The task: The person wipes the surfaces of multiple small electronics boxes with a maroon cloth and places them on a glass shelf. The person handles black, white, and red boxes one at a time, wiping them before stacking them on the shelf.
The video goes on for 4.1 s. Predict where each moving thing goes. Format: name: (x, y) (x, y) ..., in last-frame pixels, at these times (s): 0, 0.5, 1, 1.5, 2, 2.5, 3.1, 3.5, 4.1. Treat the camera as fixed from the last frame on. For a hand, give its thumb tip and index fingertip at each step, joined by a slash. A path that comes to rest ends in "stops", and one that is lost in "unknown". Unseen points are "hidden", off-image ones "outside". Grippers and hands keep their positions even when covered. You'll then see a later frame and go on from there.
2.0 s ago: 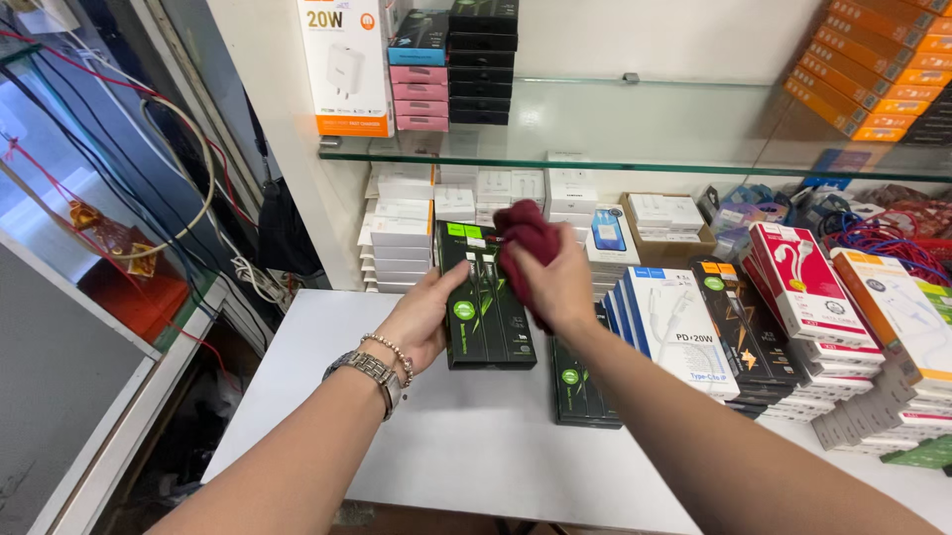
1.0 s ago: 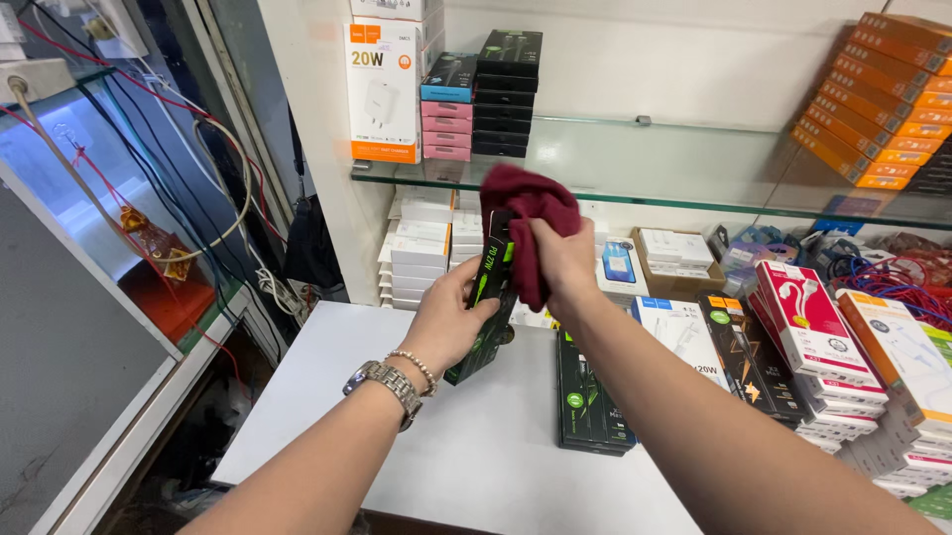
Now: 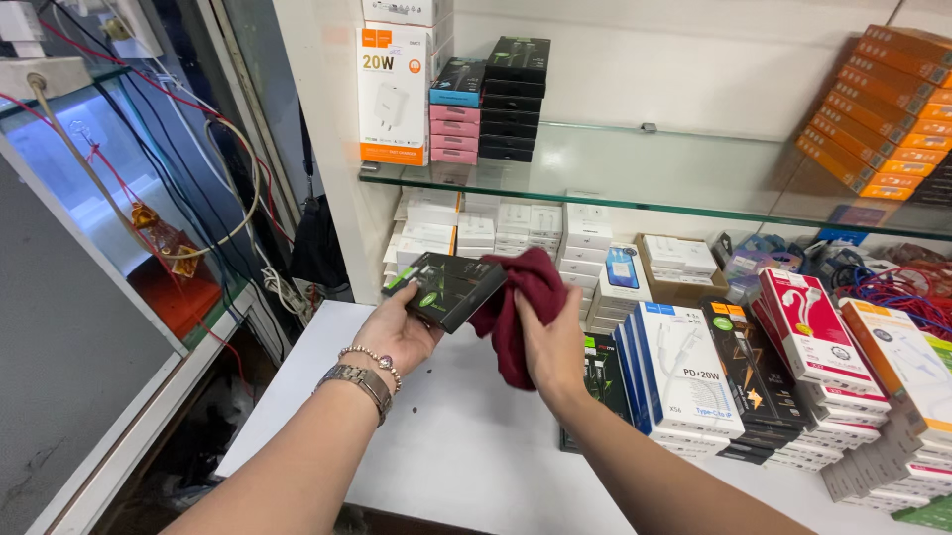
maroon cloth: (519, 305) (495, 404) stops
black and green cable box: (445, 288) (467, 279) (525, 138) (516, 35) (521, 50) (520, 37) stops
left hand: (413, 284)/(433, 281) (459, 294)/(450, 266) (490, 199)/(474, 180) (490, 61)/(482, 65) (507, 61)/(488, 52) (505, 59)/(482, 30) (525, 161)/(503, 132) (492, 50)/(471, 41) (503, 43)/(468, 13)
right hand: (515, 299)/(542, 292) (513, 310)/(491, 305) (542, 195)/(539, 174) (534, 49)/(546, 48) (531, 69)/(554, 52) (551, 75)/(574, 62) (596, 177)/(583, 176) (548, 94)/(569, 85) (546, 77)/(565, 87)

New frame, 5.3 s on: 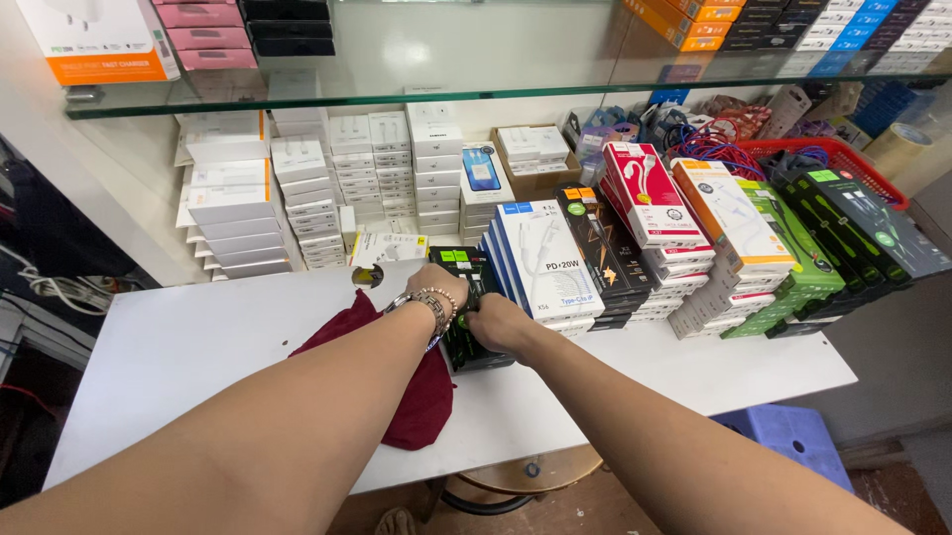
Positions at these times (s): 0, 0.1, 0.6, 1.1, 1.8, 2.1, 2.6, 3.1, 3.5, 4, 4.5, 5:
maroon cloth: (409, 389) (409, 389) (409, 389) (370, 277) (400, 220) (438, 203) (379, 235) (404, 226) (375, 244) (373, 239) (380, 226) (345, 198)
black and green cable box: (467, 305) (465, 306) (390, 274) (262, 237) (241, 270) (325, 275) (334, 248) (348, 242) (298, 214) (265, 229) (277, 251) (292, 250)
left hand: (462, 283)/(445, 288) (462, 287)/(443, 287) (381, 267)/(380, 258) (271, 270)/(259, 228) (361, 255)/(371, 182) (380, 264)/(394, 204) (334, 156)/(266, 169) (327, 152)/(354, 167) (332, 167)/(288, 196) (182, 206)/(258, 207) (235, 175)/(295, 191) (325, 254)/(319, 211)
right hand: (472, 319)/(479, 324) (468, 319)/(475, 325) (428, 297)/(430, 265) (361, 269)/(372, 233) (406, 187)/(379, 189) (425, 172)/(397, 176) (347, 231)/(364, 192) (379, 198)/(369, 213) (332, 240)/(346, 218) (352, 210)/(355, 216) (369, 181)/(360, 192) (327, 165)/(339, 146)

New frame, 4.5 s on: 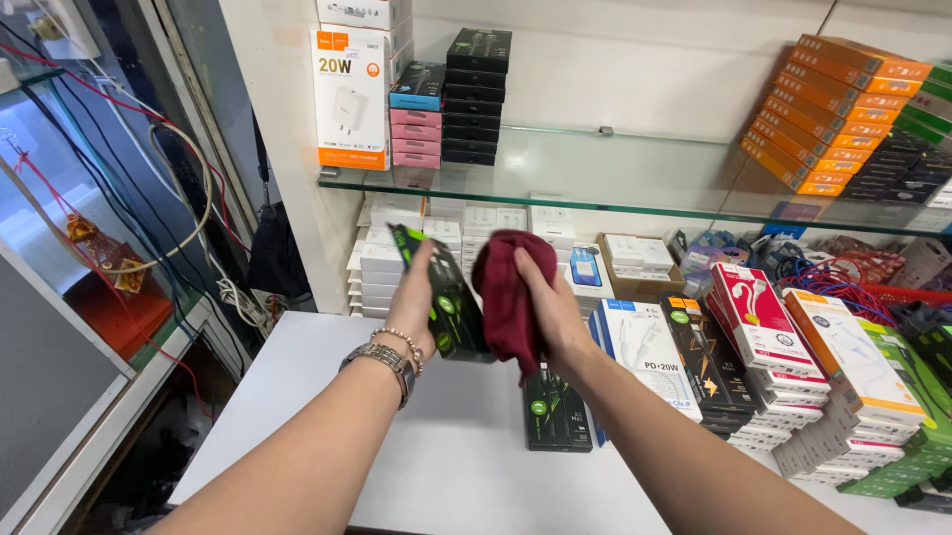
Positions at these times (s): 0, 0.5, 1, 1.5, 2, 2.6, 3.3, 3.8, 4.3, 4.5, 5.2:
maroon cloth: (510, 294) (488, 268) (485, 424) (478, 405) (478, 405) (478, 405) (478, 405) (478, 405) (478, 405) (478, 405) (533, 357)
black and green cable box: (445, 294) (461, 295) (421, 332) (475, 230) (504, 63) (495, 45) (495, 48) hidden hidden hidden hidden
black and green cable box: (556, 407) (556, 407) (556, 407) (556, 407) (556, 407) (556, 407) (556, 407) (556, 407) (554, 403) (548, 398) (507, 278)
left hand: (427, 238)/(455, 256) (470, 305)/(472, 273) (421, 311)/(406, 288) (455, 269)/(445, 243) (480, 109)/(464, 92) (463, 36)/(460, 41) (469, 36)/(468, 59) (560, 223)/(554, 232) (536, 357)/(532, 369) (543, 356)/(538, 366) (511, 271)/(509, 254)
right hand: (519, 258)/(504, 265) (491, 242)/(497, 230) (474, 414)/(495, 386) (485, 283)/(478, 267) (527, 128)/(522, 130) (514, 46)/(519, 55) (522, 46)/(520, 66) (604, 190)/(580, 206) (563, 360)/(579, 361) (556, 361)/(572, 352) (543, 332)/(551, 320)

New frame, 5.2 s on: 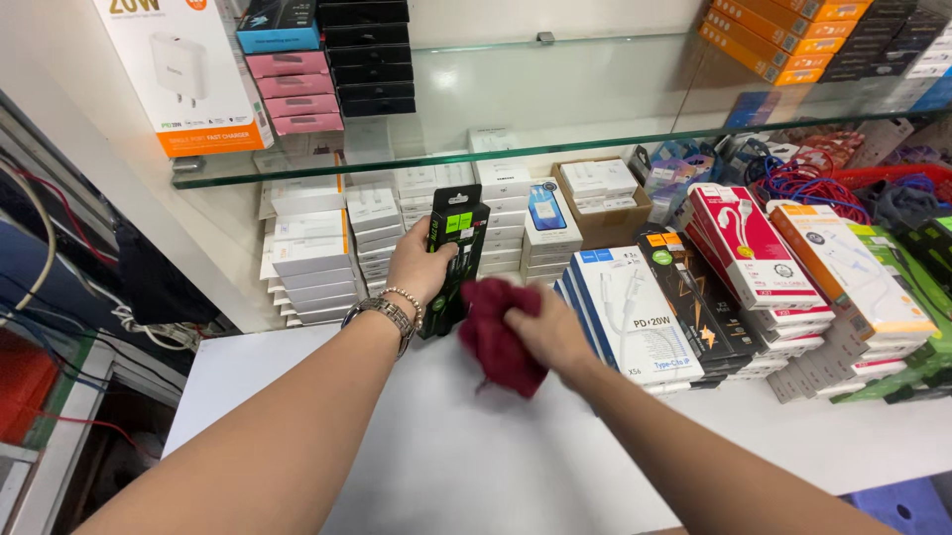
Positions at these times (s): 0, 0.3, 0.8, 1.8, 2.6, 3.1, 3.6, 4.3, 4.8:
maroon cloth: (501, 336) (544, 220) (622, 213) (644, 260) (621, 271) (509, 356) stops
black and green cable box: (454, 256) (533, 301) (609, 289) (598, 213) (569, 177) (524, 177) outside outside outside
left hand: (457, 247)/(451, 225) (545, 245)/(532, 239) (640, 226)/(640, 205) (602, 150)/(588, 179) (555, 156)/(554, 178) (495, 175)/(462, 167) (401, 50)/(385, 41) outside outside
right hand: (507, 316)/(514, 296) (550, 199)/(571, 179) (660, 187)/(644, 183) (683, 218)/(649, 227) (646, 262)/(657, 229) (553, 228)/(531, 214) (483, 53)/(474, 29) outside outside

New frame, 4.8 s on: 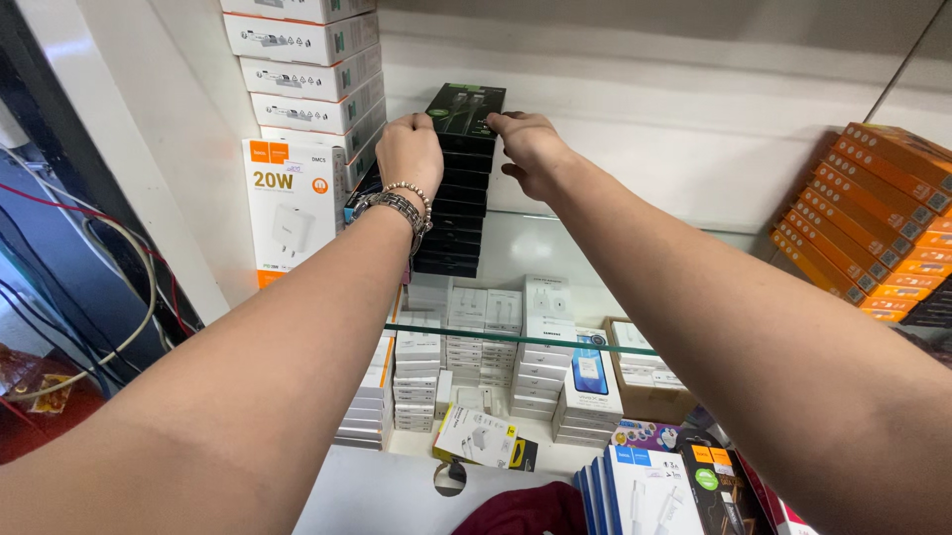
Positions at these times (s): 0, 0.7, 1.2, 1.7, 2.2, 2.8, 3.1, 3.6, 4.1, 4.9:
maroon cloth: (524, 516) (524, 516) outside outside outside (700, 523) (641, 450) (652, 438) (584, 495) (605, 534)
white and blue cable box: (654, 495) (654, 495) (654, 495) (654, 495) (654, 495) (639, 523) (569, 516) (569, 500) (518, 446) (529, 498)
left hand: (420, 111)/(429, 132) (467, 201)/(449, 176) (500, 457)/(493, 462) (608, 454)/(602, 466) (624, 433)/(600, 421) (637, 440)/(644, 433) (633, 438)/(626, 423) (629, 466)/(616, 447) (467, 339)/(500, 353) (486, 378)/(491, 401)
right hand: (490, 116)/(495, 124) (561, 202)/(544, 199) outside outside/(754, 502) outside (704, 522)/(734, 459) (641, 429)/(691, 385) (664, 399)/(678, 385) (578, 533)/(594, 479) (624, 443)/(559, 452)

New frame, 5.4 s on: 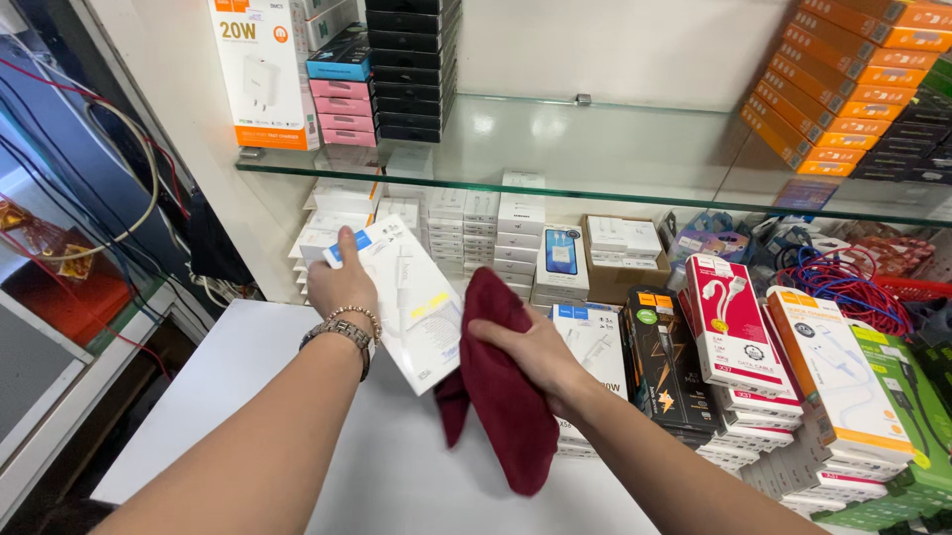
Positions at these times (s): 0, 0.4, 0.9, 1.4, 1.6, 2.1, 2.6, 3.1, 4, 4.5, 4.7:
maroon cloth: (501, 379) (485, 322) (487, 403) (487, 403) (487, 403) (487, 403) (487, 403) (487, 403) (552, 327) (591, 377) (593, 377)
white and blue cable box: (409, 303) (411, 273) (435, 275) (491, 162) (507, 139) (498, 112) (484, 107) stops
left hand: (340, 227)/(340, 266) (423, 271)/(440, 273) (439, 293)/(426, 283) (456, 205)/(437, 180) (467, 170)/(454, 154) (481, 154)/(476, 142) (482, 164)/(471, 135) (495, 153)/(495, 146) (474, 287)/(477, 299) (568, 308)/(570, 325) (583, 316)/(585, 330)
right hand: (473, 327)/(480, 313) (472, 280)/(498, 262) (494, 333)/(485, 310) (514, 220)/(513, 203) (534, 164)/(538, 171) (522, 125)/(524, 129) (500, 139)/(517, 118) (539, 118)/(543, 110) (553, 320)/(578, 293) (602, 376)/(620, 337) (608, 375)/(619, 341)

